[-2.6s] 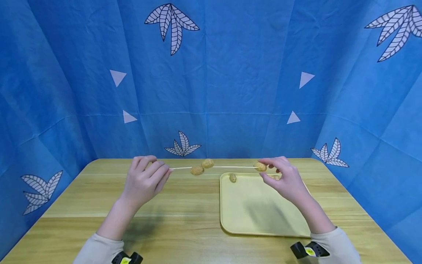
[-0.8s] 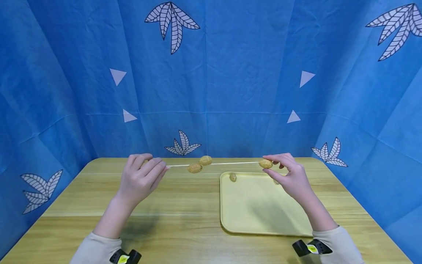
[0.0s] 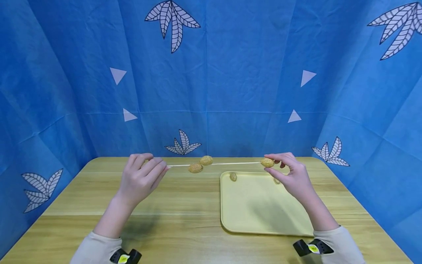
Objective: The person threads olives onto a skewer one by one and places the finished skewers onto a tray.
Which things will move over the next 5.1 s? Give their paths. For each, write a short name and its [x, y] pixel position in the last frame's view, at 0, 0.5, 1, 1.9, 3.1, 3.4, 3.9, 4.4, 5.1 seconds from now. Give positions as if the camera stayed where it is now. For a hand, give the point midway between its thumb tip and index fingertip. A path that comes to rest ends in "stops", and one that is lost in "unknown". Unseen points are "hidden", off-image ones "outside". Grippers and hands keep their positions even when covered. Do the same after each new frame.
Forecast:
wooden skewer with olives: [210, 164] [211, 165] [211, 166] [212, 167] [214, 168] [214, 168] [216, 169] [217, 170] [219, 172]
yellow-green olive: [267, 162] [265, 165] [263, 167] [261, 168] [260, 170] [259, 170] [258, 171] [256, 171] [255, 173]
right hand: [266, 162] [264, 165] [262, 168] [260, 169] [259, 170] [258, 170] [257, 171] stops

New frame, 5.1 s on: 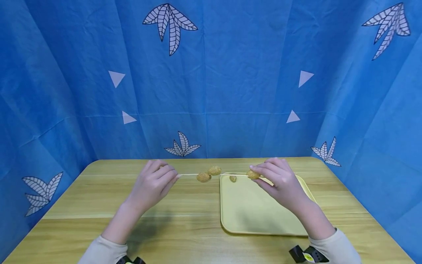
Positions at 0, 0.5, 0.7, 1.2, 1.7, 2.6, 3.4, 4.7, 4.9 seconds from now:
wooden skewer with olives: [218, 173] [221, 176] [222, 176] [225, 177] [227, 179] [231, 181] [233, 183] [209, 168] [205, 166]
yellow-green olive: [253, 174] [253, 174] [252, 174] [252, 175] [249, 176] [245, 179] [242, 181] [217, 167] [213, 164]
left hand: [182, 175] [185, 179] [186, 179] [190, 182] [192, 184] [195, 186] [197, 188] [177, 170] [173, 168]
right hand: [253, 173] [253, 173] [253, 172] [252, 172] [251, 173] [246, 176] [243, 178] [250, 172] [247, 172]

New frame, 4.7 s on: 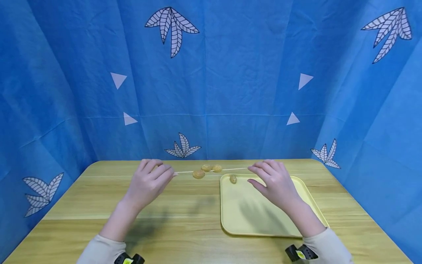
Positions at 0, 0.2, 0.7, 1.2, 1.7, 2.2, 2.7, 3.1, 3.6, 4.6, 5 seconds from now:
wooden skewer with olives: [210, 170] [205, 167] [196, 162] [191, 164] [191, 162] [190, 162] [191, 163] [192, 164] [196, 165] [208, 172] [210, 173]
yellow-green olive: [218, 169] [214, 166] [204, 159] [202, 164] [201, 164] [201, 164] [202, 165] [203, 166] [209, 165] [219, 172] [221, 173]
yellow-green olive: [233, 179] [233, 179] [233, 179] [233, 179] [232, 178] [232, 178] [232, 177] [234, 176] [244, 173] [254, 171] [254, 172]
left hand: [177, 172] [174, 170] [170, 166] [167, 163] [166, 164] [166, 163] [166, 163] [167, 165] [165, 165] [173, 170] [174, 171]
right hand: [250, 174] [248, 174] [240, 173] [235, 173] [235, 176] [237, 178] [236, 178] [238, 178] [244, 173] [254, 172] [253, 172]

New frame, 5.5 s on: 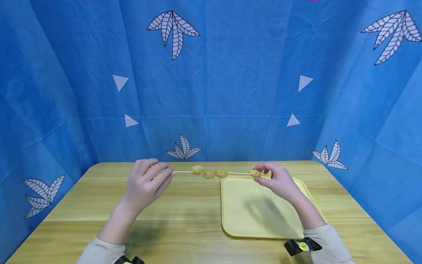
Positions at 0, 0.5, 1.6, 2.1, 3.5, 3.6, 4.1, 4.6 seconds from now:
wooden skewer with olives: [210, 173] [210, 172] [211, 172] [213, 172] [216, 175] [216, 176] [217, 177] [219, 178]
left hand: [176, 171] [174, 170] [176, 173] [177, 174] [181, 177] [181, 178] [182, 180] [184, 181]

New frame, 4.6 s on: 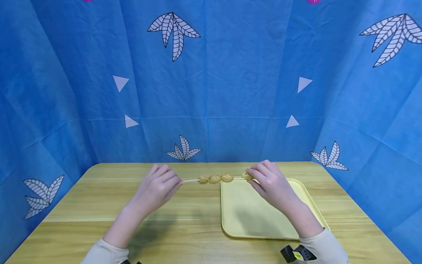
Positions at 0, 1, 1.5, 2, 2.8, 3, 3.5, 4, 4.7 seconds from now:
wooden skewer with olives: [219, 179] [223, 180] [224, 182] [225, 181] [221, 179] [220, 178] [216, 174] [212, 170] [212, 171]
yellow-green olive: [227, 177] [231, 178] [232, 180] [233, 180] [229, 179] [228, 178] [224, 173] [220, 168] [220, 169]
yellow-green olive: [248, 176] [246, 176] [244, 179] [244, 178] [241, 178] [240, 176] [236, 171] [231, 166] [231, 167]
left hand: [184, 181] [189, 185] [190, 187] [191, 186] [186, 177] [184, 176] [180, 172] stops
right hand: [249, 174] [247, 175] [246, 176] [247, 176] [244, 176] [243, 176] [255, 167] [269, 162] [280, 165]

